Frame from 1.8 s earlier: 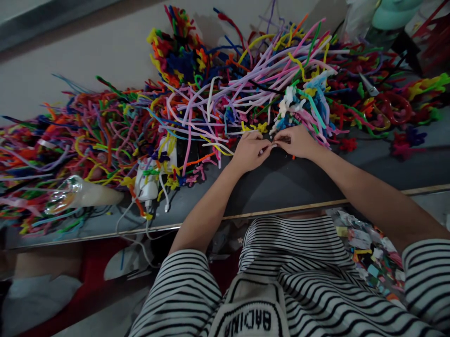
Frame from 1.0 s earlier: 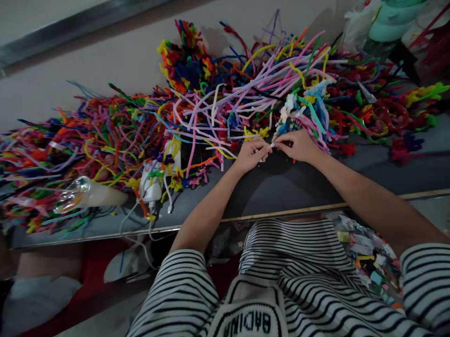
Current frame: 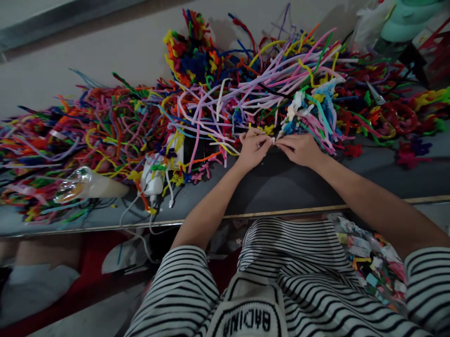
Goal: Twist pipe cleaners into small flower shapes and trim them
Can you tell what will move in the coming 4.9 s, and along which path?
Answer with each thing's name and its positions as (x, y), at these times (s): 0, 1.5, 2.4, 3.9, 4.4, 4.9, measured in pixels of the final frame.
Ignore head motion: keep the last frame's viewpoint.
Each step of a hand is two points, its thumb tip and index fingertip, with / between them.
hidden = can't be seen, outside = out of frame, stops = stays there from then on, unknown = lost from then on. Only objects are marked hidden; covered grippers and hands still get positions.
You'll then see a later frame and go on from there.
pale pipe cleaner flower: (274, 140) (267, 123) (338, 68) (326, 86) stops
left hand: (272, 139)/(271, 148) (270, 132)/(274, 130) (272, 137)/(278, 136) (294, 174)/(299, 176) (291, 178)/(303, 180) (296, 176)/(309, 167)
right hand: (278, 145)/(273, 145) (272, 149)/(273, 152) (324, 98)/(322, 101) (259, 132)/(260, 135) (252, 148)/(255, 146) unknown

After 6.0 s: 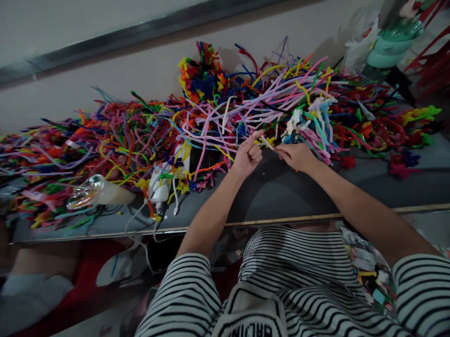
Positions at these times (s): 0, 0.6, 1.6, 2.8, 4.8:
white pipe cleaner: (268, 144) (273, 135) (276, 160) (276, 154) (261, 138)
left hand: (250, 130)/(265, 137) (268, 140)/(274, 149) (269, 160)/(276, 161) (278, 157)/(269, 157) (267, 142)/(269, 154)
right hand: (279, 150)/(274, 149) (273, 150)/(277, 153) (277, 162)/(278, 161) (279, 141)/(280, 151) unknown

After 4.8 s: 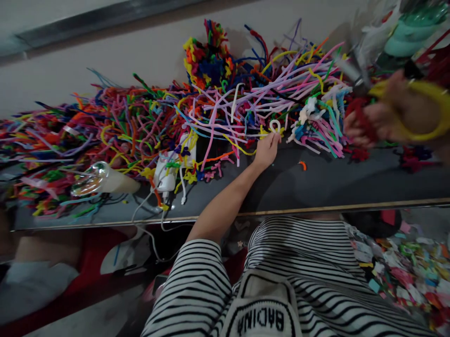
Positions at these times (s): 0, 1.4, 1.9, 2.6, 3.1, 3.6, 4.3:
white pipe cleaner: (275, 125) (277, 129) (274, 127) (277, 130) (284, 131) (275, 126) (272, 124)
red and yellow handled scissors: hidden (293, 138) (291, 139) (292, 137) (298, 133) (326, 111) hidden
left hand: (278, 131)/(278, 144) (280, 138)/(279, 143) (279, 136)/(278, 141) (280, 138)/(279, 144) (284, 140)/(281, 150) (277, 133)/(275, 146) (273, 133)/(279, 131)

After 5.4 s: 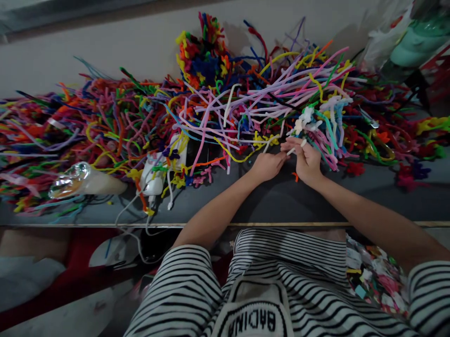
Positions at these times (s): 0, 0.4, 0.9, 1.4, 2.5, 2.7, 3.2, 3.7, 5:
white pipe cleaner: (295, 148) (292, 146) (284, 150) (285, 148) (288, 146) (280, 161) (276, 166) (276, 158) (273, 160)
small pink pipe cleaner flower: hidden (256, 130) (250, 125) (277, 142) (265, 136) (246, 129) hidden hidden hidden
left hand: (287, 158)/(283, 159) (261, 134)/(262, 130) (255, 130)/(256, 123) (276, 145)/(275, 140) (263, 135)/(261, 133) (247, 128)/(245, 124) (262, 144)/(261, 144) (275, 158)/(270, 159) (269, 155)/(267, 158)
right hand: (297, 145)/(285, 140) (289, 147)/(284, 148) (281, 152)/(281, 156) (286, 146)/(287, 151) (283, 152)/(279, 147) (279, 164)/(271, 159) (281, 164)/(271, 164) (282, 162)/(278, 158) (281, 158)/(279, 157)

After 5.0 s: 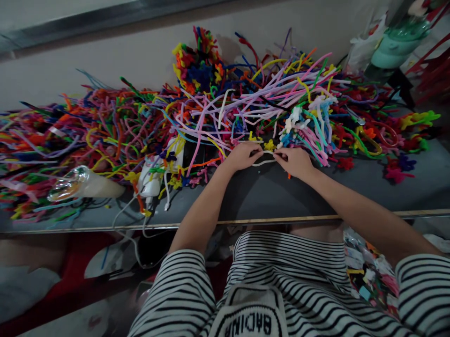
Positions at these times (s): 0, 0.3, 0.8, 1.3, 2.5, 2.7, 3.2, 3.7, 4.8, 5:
lavender pipe cleaner: hidden hidden hidden hidden (214, 105) (208, 100) (256, 83) (320, 151) (314, 160) (315, 161)
left hand: (262, 153)/(261, 157) (270, 171)/(267, 158) (269, 156)/(268, 156) (267, 154)/(268, 151) (269, 153)/(272, 152) (269, 153)/(271, 153) (266, 150)/(267, 148) (265, 148)/(264, 141) (274, 149)/(277, 147) (273, 150)/(277, 145)
right hand: (274, 156)/(273, 156) (275, 156)/(273, 156) (273, 157)/(272, 155) (273, 160)/(266, 150) (236, 106)/(235, 102) (239, 82)/(234, 82) (288, 75)/(286, 73) (294, 149)/(288, 146) (277, 153)/(275, 157) (277, 153)/(277, 162)

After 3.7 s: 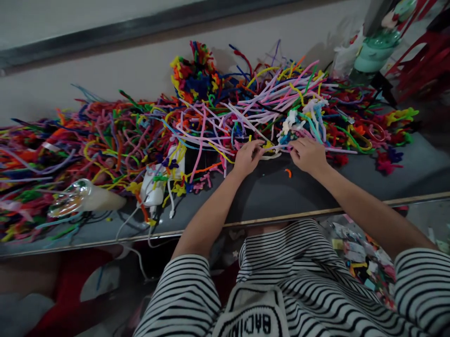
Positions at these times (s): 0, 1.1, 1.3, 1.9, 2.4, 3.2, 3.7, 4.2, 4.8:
lavender pipe cleaner: (316, 149) (312, 158) (313, 158) (317, 159) (317, 155) (318, 155) (313, 159) stops
left hand: (264, 150)/(263, 143) (274, 150)/(276, 148) (273, 150)/(276, 146) (268, 148)/(273, 140) (270, 160)/(273, 160) (274, 161)/(275, 157) (272, 155)/(268, 164) (277, 153)/(277, 149) (275, 149)/(275, 149)
right hand: (292, 149)/(286, 147) (277, 153)/(275, 158) (277, 153)/(277, 162) (276, 152)/(277, 158) (277, 164)/(277, 168) (277, 162)/(275, 166) (274, 161)/(274, 166) (275, 157)/(274, 161) (275, 155)/(273, 159)

